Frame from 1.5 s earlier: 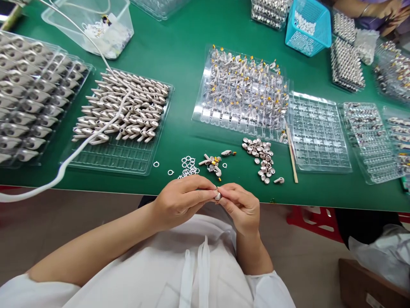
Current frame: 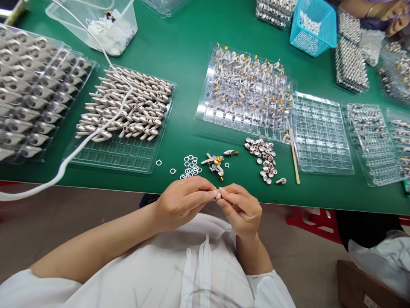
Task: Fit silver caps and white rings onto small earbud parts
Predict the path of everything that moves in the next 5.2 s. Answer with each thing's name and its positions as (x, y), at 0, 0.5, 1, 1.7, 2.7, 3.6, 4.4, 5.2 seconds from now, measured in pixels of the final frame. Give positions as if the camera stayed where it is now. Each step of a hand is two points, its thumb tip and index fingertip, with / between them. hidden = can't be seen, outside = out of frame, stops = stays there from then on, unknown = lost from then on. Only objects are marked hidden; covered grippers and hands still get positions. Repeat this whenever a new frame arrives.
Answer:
silver earbud with cap: (218, 195) (216, 194) (217, 189) (217, 191) (215, 191) (214, 188) (115, 154) (102, 140)
left hand: (210, 197)/(216, 199) (208, 195)/(220, 193) (208, 192)/(222, 188) (210, 193)/(218, 191) (206, 194)/(215, 199) (206, 192)/(212, 197) (109, 154)/(117, 151) (110, 139)/(109, 142)
right hand: (220, 202)/(221, 195) (221, 201)/(219, 193) (220, 195)/(221, 182) (219, 198)/(213, 184) (217, 199)/(214, 187) (216, 196)/(210, 186) (230, 188)/(224, 176) (226, 187)/(220, 178)

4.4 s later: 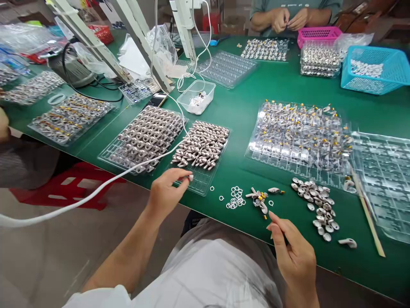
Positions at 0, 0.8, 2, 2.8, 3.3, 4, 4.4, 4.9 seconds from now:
silver earbud with cap: (190, 178) (183, 167) hidden hidden hidden hidden hidden hidden
silver earbud with orange tab: (263, 209) (265, 210) (271, 230) (266, 229) (269, 229) (271, 233) stops
left hand: (188, 177)/(192, 175) (187, 166)/(185, 168) (266, 224)/(278, 218) (263, 220)/(262, 222) (265, 227)/(269, 230) (264, 225)/(268, 230) (263, 226)/(265, 232) (262, 229)/(264, 234)
right hand: (275, 229)/(270, 214) (270, 227)/(264, 215) (278, 232)/(276, 230) (270, 254)/(271, 243) (273, 232)/(273, 230) (272, 228)/(272, 233) (272, 230)/(271, 235) (270, 233)/(270, 237)

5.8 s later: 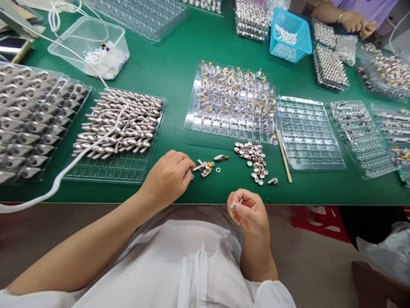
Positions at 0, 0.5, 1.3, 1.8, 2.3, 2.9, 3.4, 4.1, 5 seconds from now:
silver earbud with orange tab: (234, 209) (237, 211) (229, 203) (200, 203) (200, 203) (206, 199) (207, 200) (207, 201) (211, 193)
round silver cap: hidden hidden (210, 181) (198, 193) (197, 201) (203, 197) (205, 198) (205, 200) (203, 193)
left hand: (187, 166)/(192, 169) (249, 167)/(247, 165) (209, 186)/(214, 182) (198, 199)/(206, 188) (200, 203)/(209, 198) (203, 198)/(209, 194) (204, 197)/(209, 196) (202, 200)/(210, 199) (207, 195)/(205, 194)
right hand: (234, 205)/(234, 208) (236, 208)/(235, 211) (231, 201)/(232, 206) (206, 209)/(202, 209) (206, 207)/(204, 209) (209, 198)/(211, 204) (210, 198)/(211, 206) (207, 200)/(214, 203) (210, 193)/(210, 188)

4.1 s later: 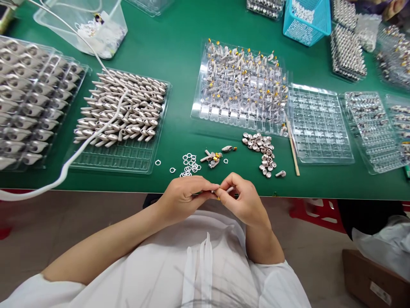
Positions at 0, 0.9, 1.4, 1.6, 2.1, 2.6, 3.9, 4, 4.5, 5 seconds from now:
silver earbud with orange tab: (216, 192) (220, 185) (217, 191) (217, 189) (221, 187) (224, 190) (223, 190) (222, 190) (226, 183) (223, 188)
round silver cap: (214, 191) (212, 184) (212, 190) (215, 186) (217, 185) (218, 188) (225, 191) (224, 191) (228, 183) (221, 195)
left hand: (212, 192)/(219, 190) (216, 186)/(214, 185) (214, 192)/(213, 192) (216, 187)/(216, 186) (216, 189)/(221, 184) (216, 191)/(221, 187) (221, 188)/(221, 187) (221, 188)/(220, 187) (224, 186)/(223, 183) (224, 187)/(220, 186)
right hand: (216, 191)/(223, 195) (219, 184)/(219, 179) (219, 191)/(218, 189) (218, 190)/(220, 188) (218, 188)/(223, 189) (218, 190)/(225, 190) (227, 196)/(226, 186) (226, 196)/(226, 184) (230, 190)/(229, 180) (228, 191)/(227, 185)

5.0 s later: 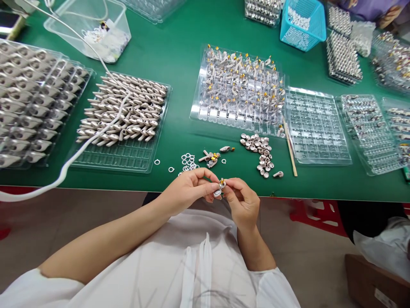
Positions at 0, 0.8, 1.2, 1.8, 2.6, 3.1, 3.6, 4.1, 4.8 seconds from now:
silver earbud with orange tab: (220, 187) (218, 184) (214, 180) (216, 184) (216, 182) (219, 189) (217, 184) (216, 185) (211, 182)
round silver cap: (218, 193) (219, 190) hidden hidden hidden hidden hidden hidden (210, 185)
left hand: (221, 185)/(217, 185) (217, 187)/(218, 184) (214, 184)/(221, 182) (217, 183)/(220, 178) (218, 185)/(219, 179) (215, 190)/(222, 187) (217, 185)/(220, 183) (214, 187)/(218, 184) (215, 176)/(216, 175)
right hand: (225, 190)/(224, 184) (227, 188)/(226, 179) (224, 184)/(223, 186) (222, 189)/(220, 188) (224, 187)/(220, 187) (223, 188)/(224, 190) (222, 186)/(220, 187) (218, 184)/(221, 187) (208, 197)/(215, 187)

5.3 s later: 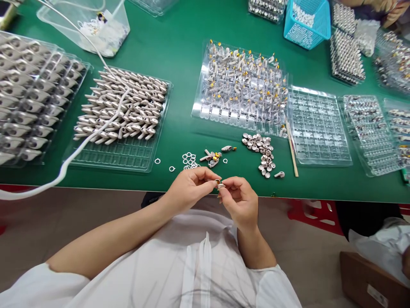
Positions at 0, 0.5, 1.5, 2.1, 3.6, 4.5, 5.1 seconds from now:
left hand: (220, 183)/(220, 182) (219, 188)/(222, 185) (217, 189)/(218, 193) (217, 190)/(209, 197) (206, 190)/(215, 192) stops
right hand: (222, 190)/(223, 186) (224, 187)/(222, 182) (223, 192)/(217, 182) (217, 196)/(213, 184) (220, 195)/(218, 184) (219, 195)/(217, 185) (220, 196)/(220, 186)

